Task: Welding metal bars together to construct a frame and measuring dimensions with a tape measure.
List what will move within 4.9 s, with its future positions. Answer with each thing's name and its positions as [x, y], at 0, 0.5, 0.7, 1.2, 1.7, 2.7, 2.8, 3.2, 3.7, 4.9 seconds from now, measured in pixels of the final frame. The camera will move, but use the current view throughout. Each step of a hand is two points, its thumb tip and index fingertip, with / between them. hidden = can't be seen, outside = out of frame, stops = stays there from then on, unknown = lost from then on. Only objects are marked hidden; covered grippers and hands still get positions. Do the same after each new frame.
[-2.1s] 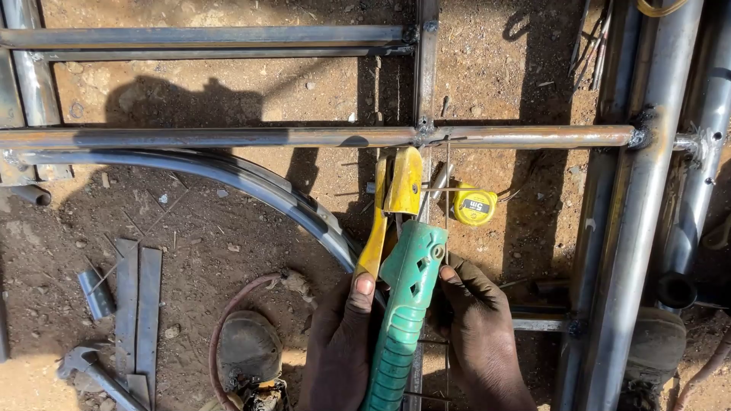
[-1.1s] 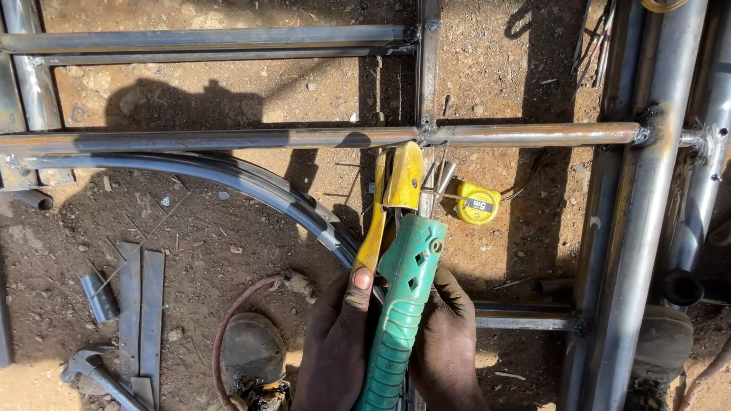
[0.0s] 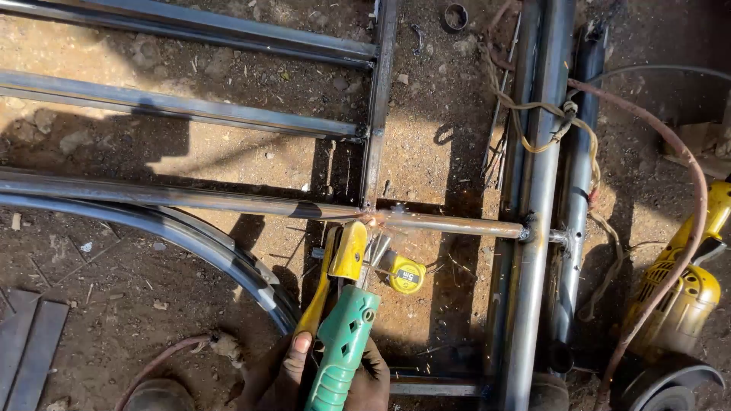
green and yellow welding electrode holder: [346, 325] [346, 334] [346, 335] [350, 333] [352, 331] [327, 342] [329, 343] [332, 345] [337, 342] [339, 341]
thin wire mesh strip with cross wires: [370, 269] [368, 271] [369, 271] [370, 272] [372, 270] [397, 326] [398, 326] [373, 318] stops
left hand: [329, 324]/[348, 320] [301, 327]/[325, 333] [306, 328]/[331, 337] [308, 337]/[329, 360] [308, 337]/[327, 324] [281, 349]/[315, 347] [283, 352]/[314, 338] [284, 354]/[316, 361] [289, 349]/[323, 342] [291, 346]/[336, 348]
right hand: [285, 339]/[282, 337] [331, 346]/[330, 343] [334, 349]/[334, 345] [329, 357]/[327, 342] [335, 350]/[328, 348] [391, 359]/[384, 370] [395, 357]/[385, 350] [375, 348]/[358, 355] [371, 347]/[368, 362] [380, 337]/[361, 351]

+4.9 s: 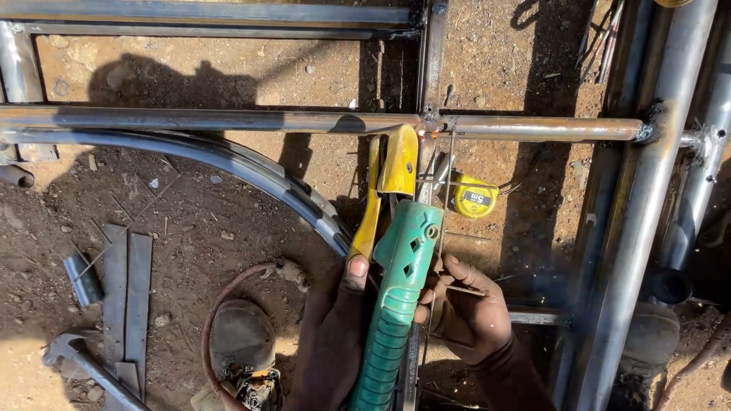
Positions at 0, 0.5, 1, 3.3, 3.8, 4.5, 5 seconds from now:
green and yellow welding electrode holder: [407, 253] [414, 251] [415, 249] [418, 241] [424, 239] stops
thin wire mesh strip with cross wires: [442, 234] [448, 235] [444, 234] [441, 186] [441, 186] [439, 186] [444, 188]
left hand: [353, 256]/[403, 262] [368, 256]/[399, 273] [368, 255]/[408, 264] [372, 246]/[394, 246] [381, 244]/[407, 266] [376, 247]/[406, 259] [383, 245]/[411, 269]
right hand: [449, 258]/[428, 272] [511, 270]/[429, 271] [462, 284]/[440, 288] [419, 302]/[411, 292] [435, 283]/[416, 284] stops

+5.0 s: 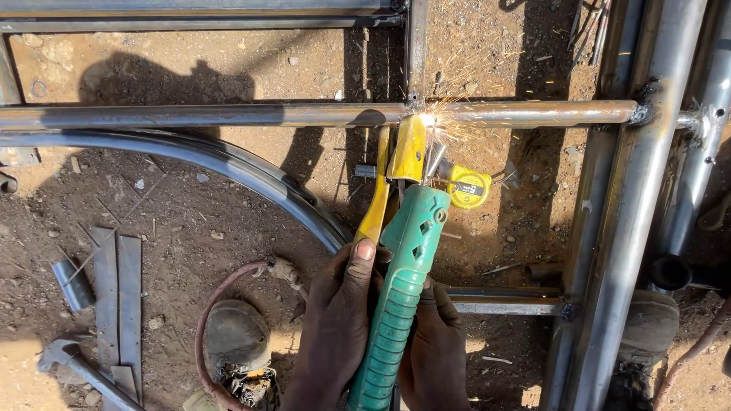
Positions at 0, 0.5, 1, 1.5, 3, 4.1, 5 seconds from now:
green and yellow welding electrode holder: [413, 237] [405, 235] [394, 235] [398, 230] [373, 227] [391, 229] [400, 237]
thin wire mesh strip with cross wires: [433, 182] [433, 181] [423, 182] [417, 177] [409, 223] [426, 221] [458, 232]
left hand: [367, 244]/[398, 267] [357, 248]/[396, 254] [348, 246]/[380, 248] [351, 239]/[390, 252] [339, 235]/[381, 264] [349, 244]/[391, 256] [352, 247]/[394, 257]
right hand: [424, 280]/[408, 279] [428, 283]/[411, 281] [422, 279]/[404, 273] [422, 277]/[405, 281] [418, 273]/[401, 268] [424, 279]/[411, 304] [470, 286]/[457, 288]

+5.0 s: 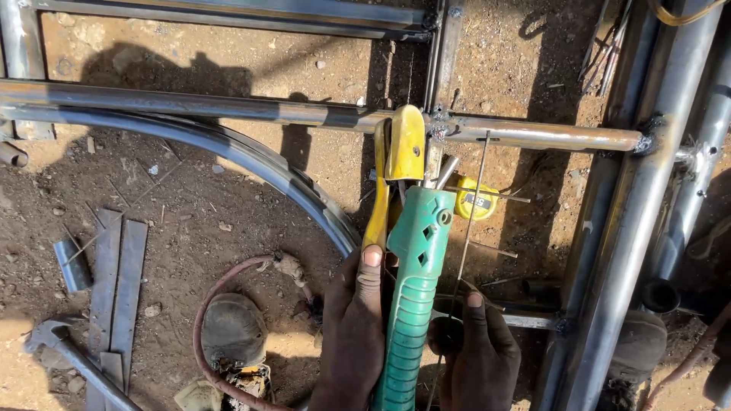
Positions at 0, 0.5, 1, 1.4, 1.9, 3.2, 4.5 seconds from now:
green and yellow welding electrode holder: [418, 242] [429, 247] [408, 236] [416, 242] [418, 243] [418, 238] [429, 211]
thin wire mesh strip with cross wires: [466, 243] [464, 247] [435, 235] [449, 232] [450, 236] [449, 234] [442, 254]
left hand: [374, 247]/[410, 261] [384, 257]/[407, 262] [365, 245]/[396, 239] [374, 250]/[416, 258] [376, 252]/[410, 271] [376, 249]/[404, 271] [389, 218]/[416, 216]
right hand: [475, 295]/[461, 296] [473, 292]/[453, 285] [445, 283]/[425, 276] [444, 285]/[424, 285] [444, 285]/[427, 296] [450, 288]/[434, 280] [459, 260]/[437, 252]

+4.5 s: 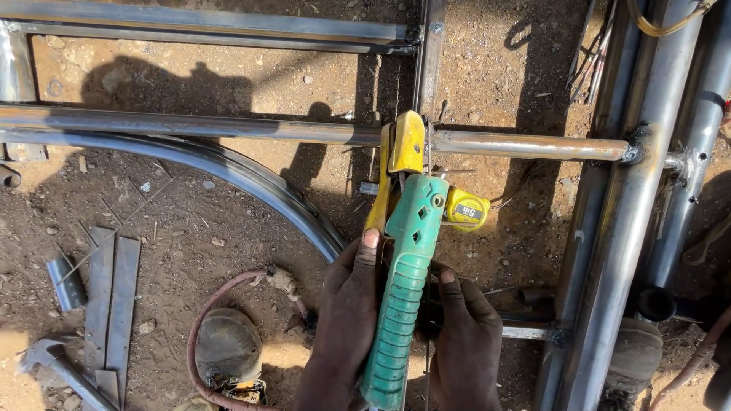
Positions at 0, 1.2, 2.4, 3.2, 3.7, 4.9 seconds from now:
green and yellow welding electrode holder: [413, 227] [422, 229] [409, 231] [416, 240] [429, 231] [411, 236]
thin wire mesh strip with cross wires: [431, 268] [439, 268] [431, 266] [439, 270] [446, 272] [435, 261]
left hand: [372, 236]/[402, 232] [374, 241]/[404, 256] [367, 246]/[395, 268] [382, 247]/[398, 288] [384, 246]/[396, 227] [380, 282]/[369, 245]
right hand: [447, 274]/[425, 266] [448, 270]/[431, 275] [449, 274]/[432, 275] [449, 271]/[437, 292] [447, 272]/[447, 305] [451, 274]/[435, 282]

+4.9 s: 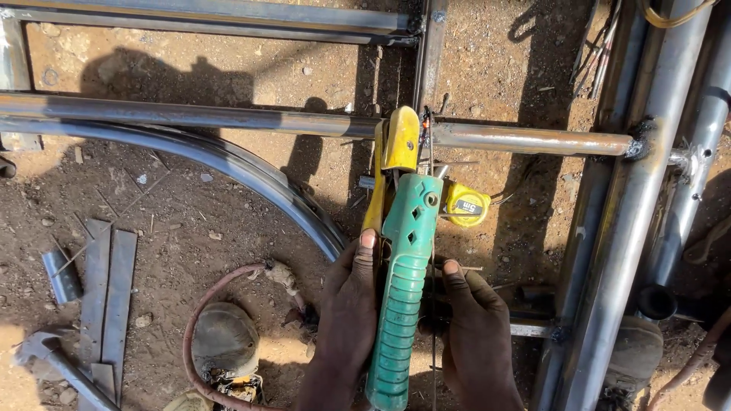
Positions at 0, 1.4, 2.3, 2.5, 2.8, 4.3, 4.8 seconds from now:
green and yellow welding electrode holder: [410, 226] [426, 218] [395, 233] [399, 230] [408, 223] [417, 220] [410, 226]
thin wire mesh strip with cross wires: [434, 251] [445, 214] [431, 256] [431, 255] [433, 254] [436, 268] [438, 242]
left hand: [378, 273]/[367, 236] [382, 227]/[416, 240] [374, 273]/[378, 245] [361, 249]/[397, 252] [369, 240]/[387, 242] [378, 230]/[392, 225] [366, 234]/[393, 235]
right hand: [450, 265]/[433, 272] [440, 264]/[440, 287] [446, 263]/[437, 281] [448, 263]/[428, 260] [450, 262]/[428, 262] [446, 267]/[425, 276] [458, 296]/[431, 306]

